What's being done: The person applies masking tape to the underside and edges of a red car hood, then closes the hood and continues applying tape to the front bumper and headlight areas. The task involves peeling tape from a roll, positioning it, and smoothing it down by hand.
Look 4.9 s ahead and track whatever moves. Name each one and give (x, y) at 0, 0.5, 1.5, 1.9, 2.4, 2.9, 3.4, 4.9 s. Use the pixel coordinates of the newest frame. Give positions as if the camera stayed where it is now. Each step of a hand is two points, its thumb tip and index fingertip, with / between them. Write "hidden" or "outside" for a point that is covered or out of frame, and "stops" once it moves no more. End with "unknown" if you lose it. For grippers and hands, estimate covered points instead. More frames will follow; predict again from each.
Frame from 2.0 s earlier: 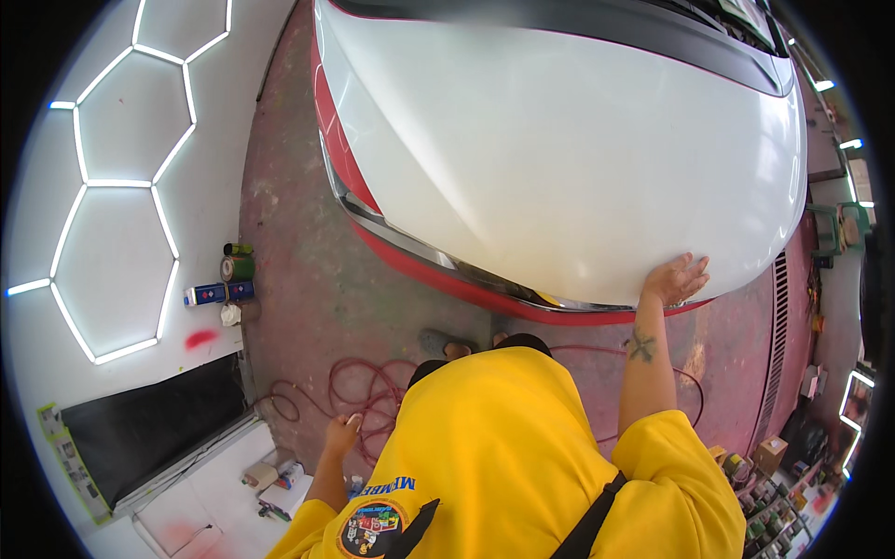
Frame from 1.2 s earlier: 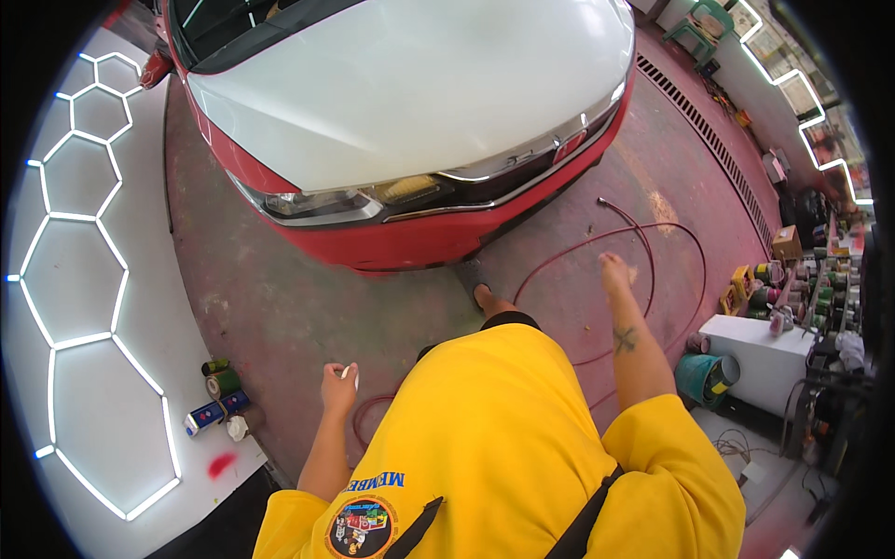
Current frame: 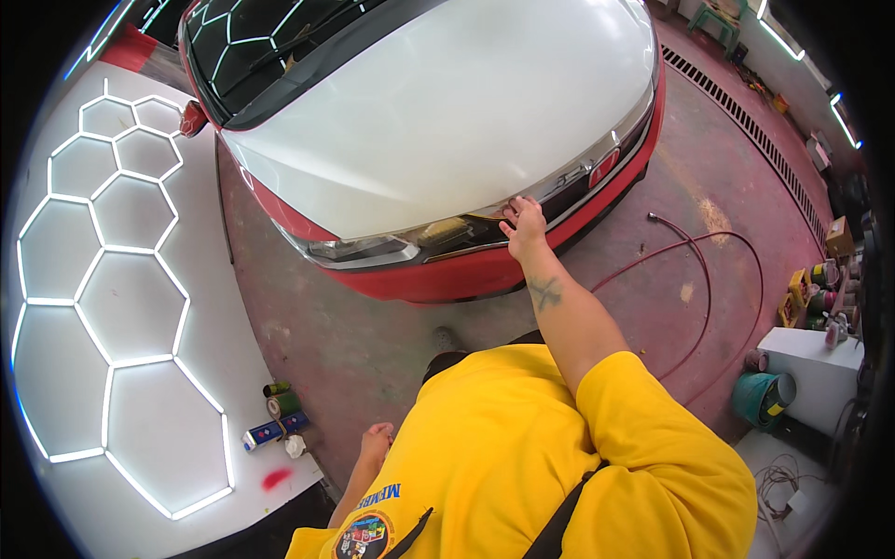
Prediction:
roll of cream masking tape: hidden hidden hidden hidden (332, 393) (350, 244) (530, 137) (537, 140)
left hand: (390, 424)/(390, 424) (297, 377)/(299, 374) (303, 373)/(303, 367) (305, 379)/(305, 373) (339, 372)/(341, 369) (378, 244)/(374, 234) (552, 141)/(572, 126) (563, 170)/(567, 137)
right hand: (518, 197)/(521, 194) (519, 192)/(513, 198) (484, 211)/(484, 213) (485, 213)/(487, 214) (527, 282)/(525, 280) (616, 153)/(617, 153) (571, 104)/(586, 85) (626, 157)/(638, 144)

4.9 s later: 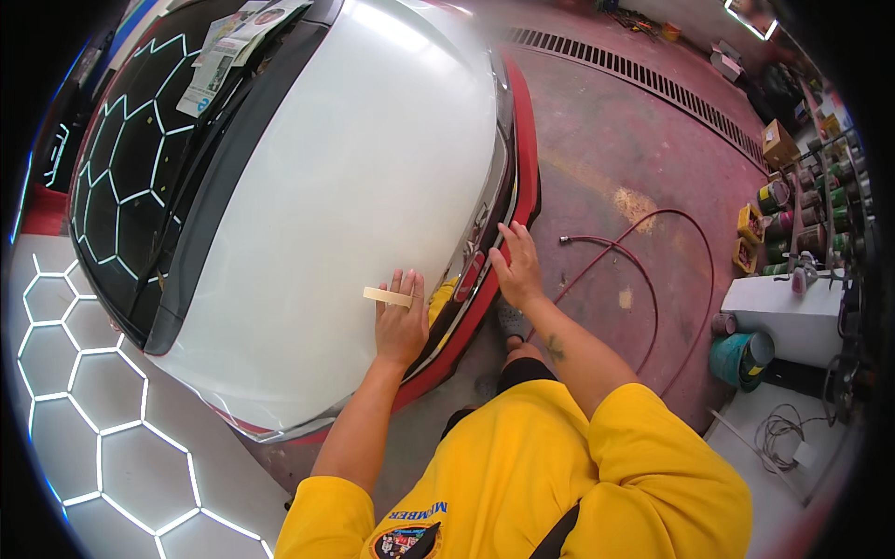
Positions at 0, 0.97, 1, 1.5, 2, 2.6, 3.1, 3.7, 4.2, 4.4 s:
roll of cream masking tape: (387, 296) (477, 510) (492, 511) (537, 542) (494, 525) (522, 547) (535, 540) (551, 541) (540, 544) (540, 545)
left hand: (426, 312)/(417, 278) (489, 488)/(485, 486) (500, 489)/(496, 488) (553, 522)/(544, 520) (518, 508)/(502, 502) (536, 532)/(526, 529) (541, 528)/(536, 524) (553, 529)/(548, 526) stops
right hand: (494, 256)/(507, 229) (584, 326)/(582, 309) (589, 331)/(586, 314) (645, 358)/(646, 347) (657, 397)/(660, 386) (646, 427)/(649, 412) (637, 429)/(638, 412) (619, 443)/(615, 424) (632, 449)/(631, 430) (637, 446)/(635, 428)

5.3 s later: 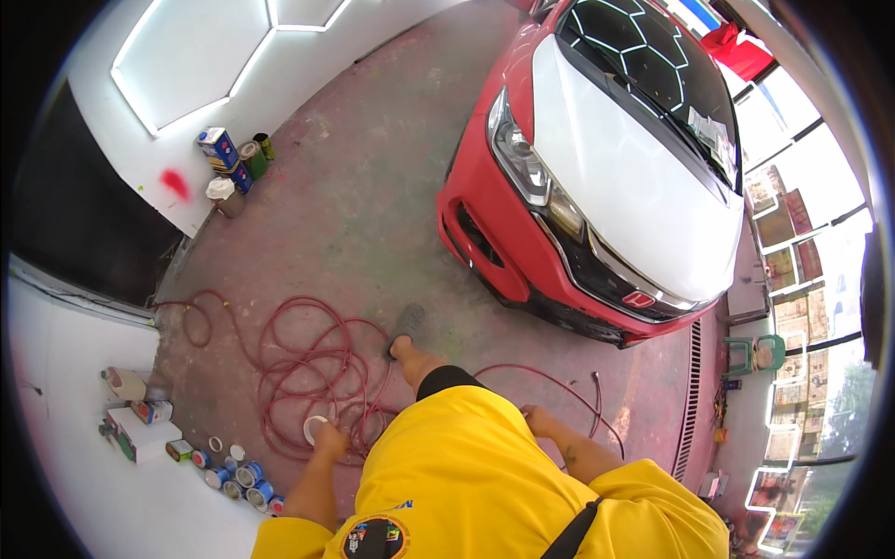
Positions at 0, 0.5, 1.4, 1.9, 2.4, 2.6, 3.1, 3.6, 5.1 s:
roll of cream masking tape: (316, 430) (285, 315) (286, 256) (288, 231) (282, 219) (280, 214) (285, 148) hidden (385, 197)
left hand: (346, 427)/(336, 420) (309, 302)/(307, 304) (279, 210)/(281, 215) (306, 226)/(308, 232) (295, 216)/(298, 222) (299, 201)/(298, 208) (303, 150)/(301, 153) (314, 144)/(320, 135) (386, 199)/(383, 198)
right hand: (516, 419)/(518, 410) (501, 255)/(506, 250) (476, 220)/(492, 231) (462, 168)/(475, 183) (454, 191)/(468, 207) (438, 213)/(450, 229) (373, 274)/(383, 289) (333, 305)/(338, 318) (400, 354)/(406, 362)

